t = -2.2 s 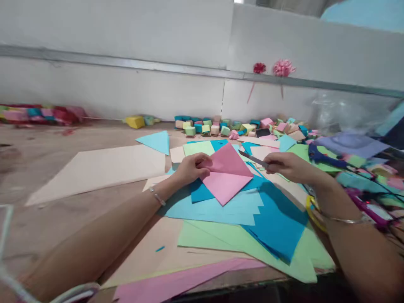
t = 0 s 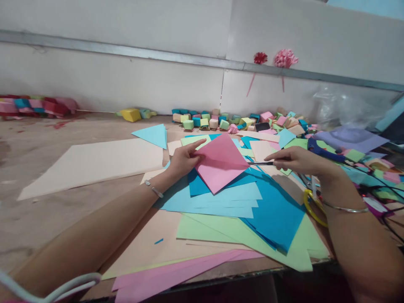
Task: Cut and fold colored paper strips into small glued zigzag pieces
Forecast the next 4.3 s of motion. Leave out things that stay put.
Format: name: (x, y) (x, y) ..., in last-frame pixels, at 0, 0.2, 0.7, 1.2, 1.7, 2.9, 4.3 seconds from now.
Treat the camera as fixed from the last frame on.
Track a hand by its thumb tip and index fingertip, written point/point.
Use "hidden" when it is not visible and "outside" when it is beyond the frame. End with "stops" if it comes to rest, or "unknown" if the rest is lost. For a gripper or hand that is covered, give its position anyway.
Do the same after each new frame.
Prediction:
small knife: (261, 163) (258, 166) (252, 170) (256, 174) (255, 182) (254, 186) (248, 191)
left hand: (201, 157)/(204, 140) (201, 157)/(201, 138) (209, 169)/(217, 175) (223, 184)/(234, 177) (223, 188)/(236, 181) (221, 191)/(233, 186) (231, 189)/(240, 180)
right hand: (274, 165)/(265, 163) (269, 169)/(262, 168) (260, 173)/(253, 171) (264, 176)/(255, 174) (272, 187)/(266, 186) (271, 190)/(267, 189) (263, 194)/(259, 197)

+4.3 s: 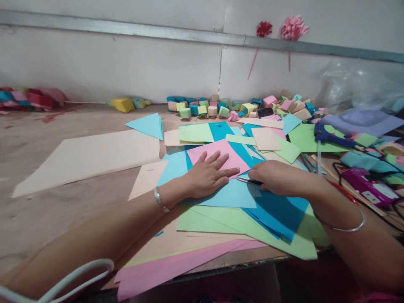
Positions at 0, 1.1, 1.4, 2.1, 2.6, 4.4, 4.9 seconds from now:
pink square paper: (224, 157) (230, 164) (229, 165) (231, 164) (231, 164) (209, 132) (209, 132)
small knife: (249, 181) (239, 187) (238, 188) (234, 193) (238, 199) hidden hidden
light blue folded paper: (148, 125) (148, 125) (148, 125) (148, 125) (148, 125) (148, 125) (129, 135)
left hand: (231, 179)/(241, 170) (230, 185)/(239, 167) (222, 187)/(232, 172) (222, 185)/(233, 171) (222, 187)/(234, 171) (226, 171)/(221, 156) unknown
right hand: (265, 184)/(261, 187) (254, 186)/(256, 193) (254, 186)/(257, 194) (253, 191)/(256, 199) (257, 190)/(255, 198) (162, 120)/(166, 119) (132, 122)/(137, 122)

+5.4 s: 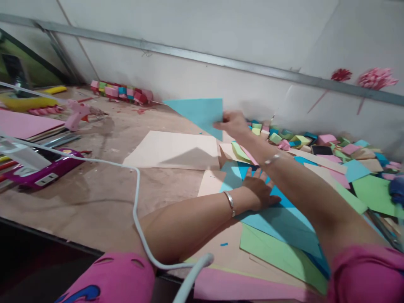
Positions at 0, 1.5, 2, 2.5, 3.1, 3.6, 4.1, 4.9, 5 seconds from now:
small knife: hidden (359, 255) (354, 233) (349, 211) (314, 183) (303, 189) (298, 196) (296, 199) (295, 199)
light blue folded paper: (201, 114) (254, 160) (241, 172) (254, 176) (259, 179) (261, 181) (267, 173) (255, 169) (255, 169)
left hand: (277, 197)/(273, 184) (274, 139)/(268, 144) (280, 176)/(276, 178) (255, 167)/(275, 154) (267, 170)/(269, 167) (269, 168)/(269, 170) (272, 170)/(275, 170) (272, 198)/(281, 188) (273, 199)/(282, 189)
right hand: (215, 128)/(220, 129) (372, 247)/(356, 234) unknown

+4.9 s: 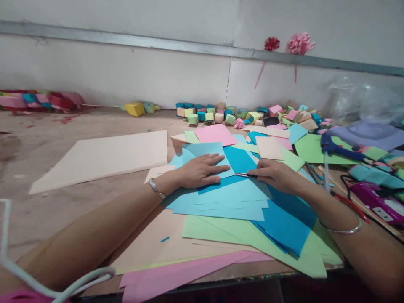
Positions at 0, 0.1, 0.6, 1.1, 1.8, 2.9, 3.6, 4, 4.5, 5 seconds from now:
small knife: (246, 175) (245, 175) (244, 177) (240, 179) (235, 181) (232, 189) (232, 177) (250, 154) hidden hidden
light blue folded paper: (207, 157) (207, 157) (206, 157) (205, 158) (215, 162) (223, 166) (223, 163) (226, 165) (225, 151) (213, 134)
right hand: (258, 176)/(246, 174) (255, 178)/(244, 175) (256, 178)/(244, 180) (253, 181)/(242, 183) (249, 181)/(237, 185) (247, 189)/(235, 193) (248, 181)/(233, 179) (256, 164)/(250, 158) (237, 153)/(242, 156) (221, 136)/(219, 124)

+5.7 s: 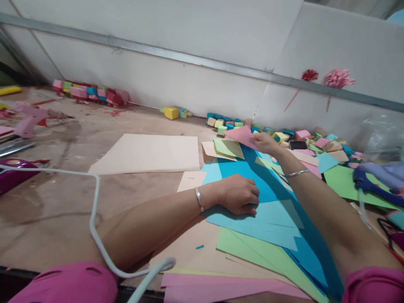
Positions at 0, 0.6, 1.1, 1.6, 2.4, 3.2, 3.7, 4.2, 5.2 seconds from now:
pink square paper: (242, 136) (225, 153) (285, 156) (277, 157) (213, 150) stops
light blue folded paper: (230, 148) (220, 148) hidden hidden hidden hidden hidden hidden hidden
green square paper: (227, 148) (231, 147) (235, 146) (219, 149) (199, 153) (191, 156) stops
peach square paper: (210, 150) (210, 148) (261, 149) (251, 155) (198, 139) (195, 145) stops
small peach folded paper: (301, 171) (301, 171) (301, 171) (301, 171) (300, 166) (260, 180) (262, 178) (259, 179) (252, 177)
small green folded paper: (323, 189) (323, 189) (323, 189) (323, 189) (323, 189) (323, 189) (320, 189) (346, 166) (339, 167)
pink paper strip: (311, 168) (311, 168) (311, 168) (311, 168) (311, 168) (311, 168) (311, 168) (311, 168) (358, 149)
left hand: (256, 215)/(251, 208) (256, 214)/(252, 209) (246, 154)/(232, 140) (242, 163)/(235, 144) (192, 145)/(187, 137) (244, 173)/(245, 173) (254, 196)/(262, 188) (253, 196)/(260, 188) (249, 182)/(249, 183)
right hand: (246, 140)/(248, 145) (231, 151)/(223, 143) (266, 157)/(264, 153) (258, 170)/(255, 165) (296, 182)/(293, 177) (287, 192)/(276, 183) (316, 196)/(315, 183) (350, 180)/(346, 176) (374, 142)/(373, 141)

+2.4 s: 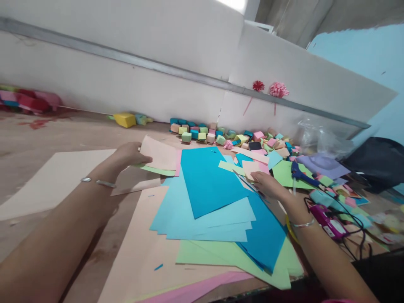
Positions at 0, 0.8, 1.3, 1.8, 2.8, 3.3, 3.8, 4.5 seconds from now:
green square paper: (159, 170) (150, 174) stops
small peach folded paper: (254, 169) (220, 189) (221, 187) (219, 188) (214, 186) (215, 185) (215, 185) (213, 188)
small green folded paper: (267, 187) (267, 187) (268, 187) (280, 170) (264, 177) stops
pink paper strip: (263, 162) (263, 162) (263, 162) (263, 162) (292, 151) (269, 151) (272, 149) (222, 203)
light blue paper strip: (274, 159) (274, 159) (274, 159) (274, 159) (274, 159) (274, 159) (270, 160) (217, 178)
left hand: (152, 161)/(147, 152) (206, 184)/(209, 182) (215, 205)/(223, 196) (214, 205)/(221, 196) (211, 192)/(212, 193) (211, 189)/(213, 188) (211, 188)/(213, 189) (221, 194)/(214, 161)
right hand: (253, 182)/(251, 178) (244, 194)/(236, 187) (267, 191)/(267, 180) (287, 176)/(286, 172) (301, 145)/(300, 144) (276, 150)/(277, 148) (278, 145)/(279, 144) (253, 198)/(245, 200)

